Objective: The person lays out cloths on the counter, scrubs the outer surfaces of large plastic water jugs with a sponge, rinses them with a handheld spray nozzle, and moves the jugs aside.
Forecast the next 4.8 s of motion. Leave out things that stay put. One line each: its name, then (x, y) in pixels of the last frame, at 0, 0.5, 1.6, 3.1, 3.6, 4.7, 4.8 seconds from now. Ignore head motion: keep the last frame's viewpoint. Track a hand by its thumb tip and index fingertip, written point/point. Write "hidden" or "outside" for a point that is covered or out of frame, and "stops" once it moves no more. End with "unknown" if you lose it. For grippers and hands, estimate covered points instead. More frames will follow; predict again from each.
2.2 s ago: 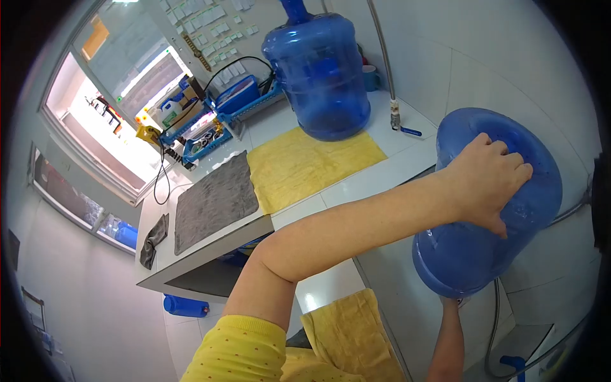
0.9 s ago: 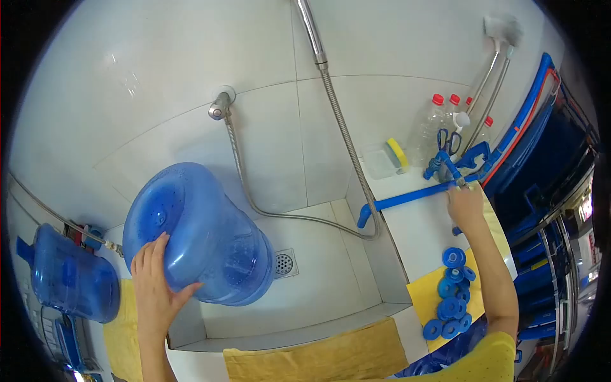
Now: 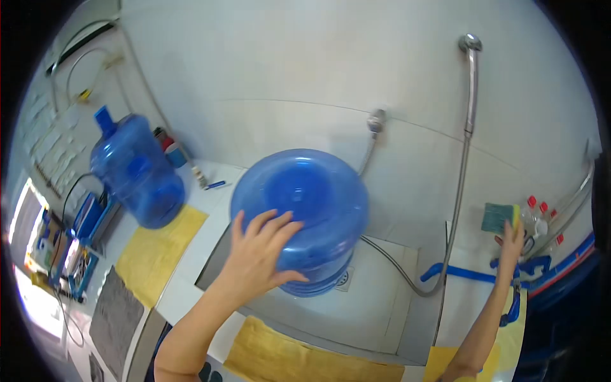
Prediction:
large blue plastic water jug: (303, 220) (269, 247) (297, 231) (298, 238) (295, 237) (267, 224) (275, 221)
yellow and green sponge: (500, 219) (343, 189) (259, 189) (352, 165) (322, 158) hidden hidden
left hand: (304, 278)/(294, 224) (311, 294)/(309, 248) (308, 294)/(328, 258) (309, 308)/(335, 260) (318, 308)/(344, 247) (318, 237)/(305, 179) (335, 204)/(309, 164)
right hand: (502, 224)/(507, 216) (352, 192)/(355, 182) (269, 186)/(266, 175) (348, 161)/(348, 167) (318, 162)/(320, 158) (349, 238)/(340, 237) (356, 213)/(346, 209)

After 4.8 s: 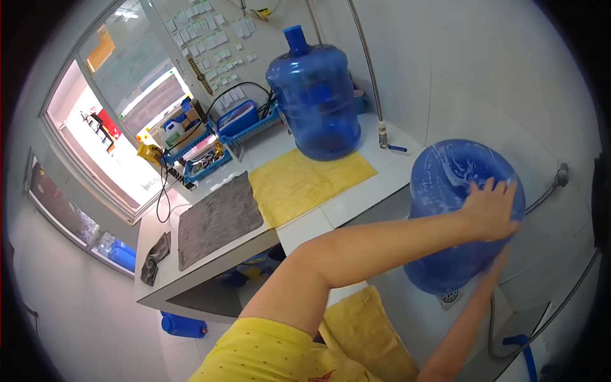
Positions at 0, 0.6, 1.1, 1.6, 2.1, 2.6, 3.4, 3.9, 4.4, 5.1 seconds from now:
large blue plastic water jug: (462, 215) (472, 219) (477, 210) (461, 212) (468, 213) (474, 207) (470, 215) (454, 212) stops
yellow and green sponge: hidden hidden (504, 215) (500, 197) (427, 298) (498, 224) (508, 216) (513, 212) (511, 201) hidden
left hand: (518, 230)/(510, 181) (448, 253)/(479, 204) (508, 197)/(499, 172) (500, 173)/(488, 151) (439, 190)/(445, 177) (497, 206)/(491, 170) (451, 199)/(459, 179) (499, 209)/(489, 181) (506, 214)/(490, 169) (440, 195)/(445, 180)
right hand: (506, 245)/(498, 236) (449, 278)/(438, 270) (512, 215)/(515, 204) (503, 206)/(514, 190) (455, 271)/(446, 260) (498, 230)/(508, 216) (465, 265)/(453, 257) (509, 218)/(512, 208) (510, 211)/(510, 199) (459, 275)/(450, 266)

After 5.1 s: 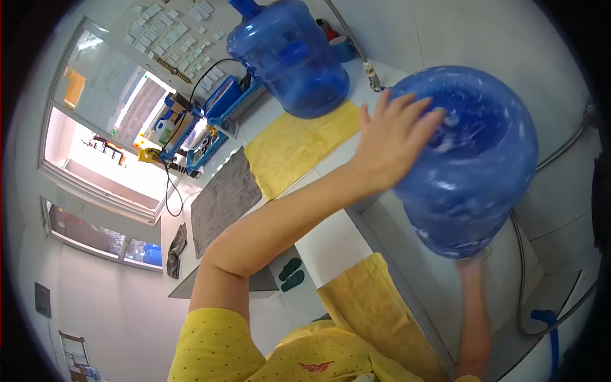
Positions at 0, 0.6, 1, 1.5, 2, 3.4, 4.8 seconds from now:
large blue plastic water jug: (463, 158) (482, 152) (488, 155) (511, 187) (520, 235) (475, 184) (501, 193)
yellow and green sponge: hidden hidden (452, 257) (510, 92) (543, 119) hidden hidden
left hand: (434, 137)/(441, 116) (493, 196)/(497, 110) (514, 177)/(489, 101) (516, 266)/(556, 187) (493, 332)/(555, 294) (515, 255)/(528, 213) (541, 131)/(519, 92)
right hand: (483, 232)/(473, 221) (509, 204)/(498, 196) (472, 229)/(459, 221) (531, 101)/(524, 84) (540, 149)/(534, 120) unknown

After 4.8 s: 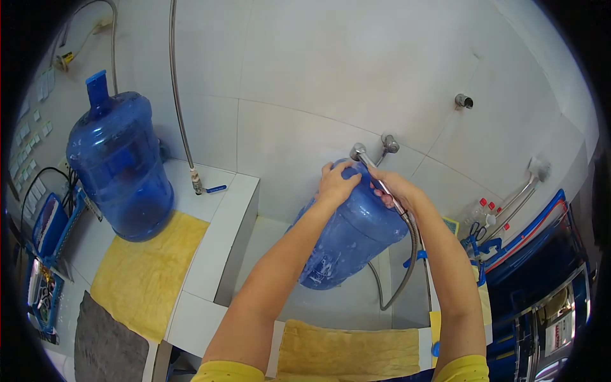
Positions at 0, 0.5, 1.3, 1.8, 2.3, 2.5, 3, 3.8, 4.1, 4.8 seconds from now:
large blue plastic water jug: (346, 227) (344, 228) (350, 229) (352, 229) (339, 227) (321, 226) (326, 222) (324, 228) (323, 225) (332, 222)
chrome handheld spray nozzle: (374, 175) (379, 216) (428, 247) (406, 266) (390, 265) (409, 242) (403, 223) (398, 249) (397, 249) (394, 232)
left hand: (360, 180)/(335, 161) (360, 173)/(346, 160) (411, 208)/(402, 200) (417, 228)/(399, 202) (383, 205)/(376, 201) (379, 198)/(358, 177) (376, 197)/(357, 175) (396, 223)/(362, 185) (388, 215)/(363, 185) (346, 224)/(357, 195)
right hand: (369, 167)/(375, 188) (379, 222)/(385, 239) (417, 253)/(409, 262) (391, 270)/(385, 278) (377, 270)/(372, 277) (396, 248)/(390, 258) (397, 233)/(392, 243) (388, 254)/(378, 265) (386, 254)/(378, 265) (385, 239)/(379, 249)

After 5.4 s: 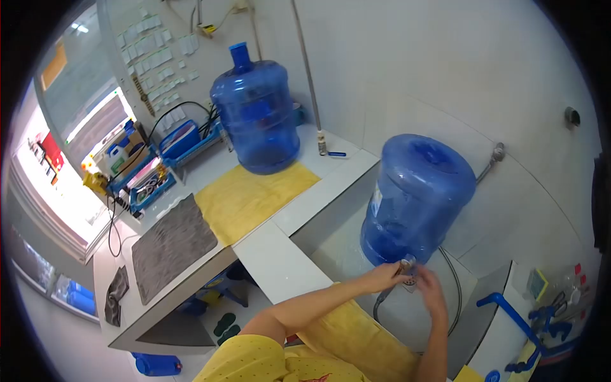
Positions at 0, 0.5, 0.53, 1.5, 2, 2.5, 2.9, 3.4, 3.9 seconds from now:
large blue plastic water jug: (415, 201) (415, 201) (415, 201) (415, 201) (415, 201) (413, 209) (420, 214) (421, 209) (413, 211)
chrome handheld spray nozzle: (401, 272) (409, 302) (409, 302) (425, 274) (457, 251) (464, 218) (467, 212) (395, 270) (388, 293)
left hand: (412, 281)/(403, 274) (409, 315)/(410, 303) (410, 314)/(411, 303) (429, 281)/(428, 272) (478, 226)/(475, 204) (444, 189)/(441, 177) (470, 198)/(463, 173) (476, 192)/(461, 167) (467, 188)/(452, 163)
right hand: (418, 277)/(417, 270) (421, 256)/(422, 273) (420, 258)/(422, 274) (449, 263)/(440, 260) (453, 259)/(446, 258) (468, 223)/(453, 233) (468, 221)/(459, 234) (398, 280)/(409, 277) (394, 296)/(394, 291)

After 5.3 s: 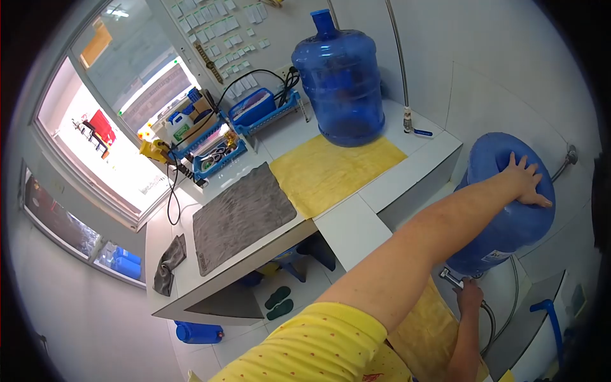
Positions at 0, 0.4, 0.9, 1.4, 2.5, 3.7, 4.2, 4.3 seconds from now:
large blue plastic water jug: (498, 203) (502, 205) (504, 209) (504, 206) (511, 198) (514, 199) (481, 206) (481, 210)
left hand: (550, 208)/(541, 174) (550, 213)/(542, 179) (534, 205)/(542, 193) (536, 243)/(540, 191) (532, 237)/(543, 190) (522, 245)/(541, 201) (449, 184)/(448, 179) (441, 202)/(444, 204)

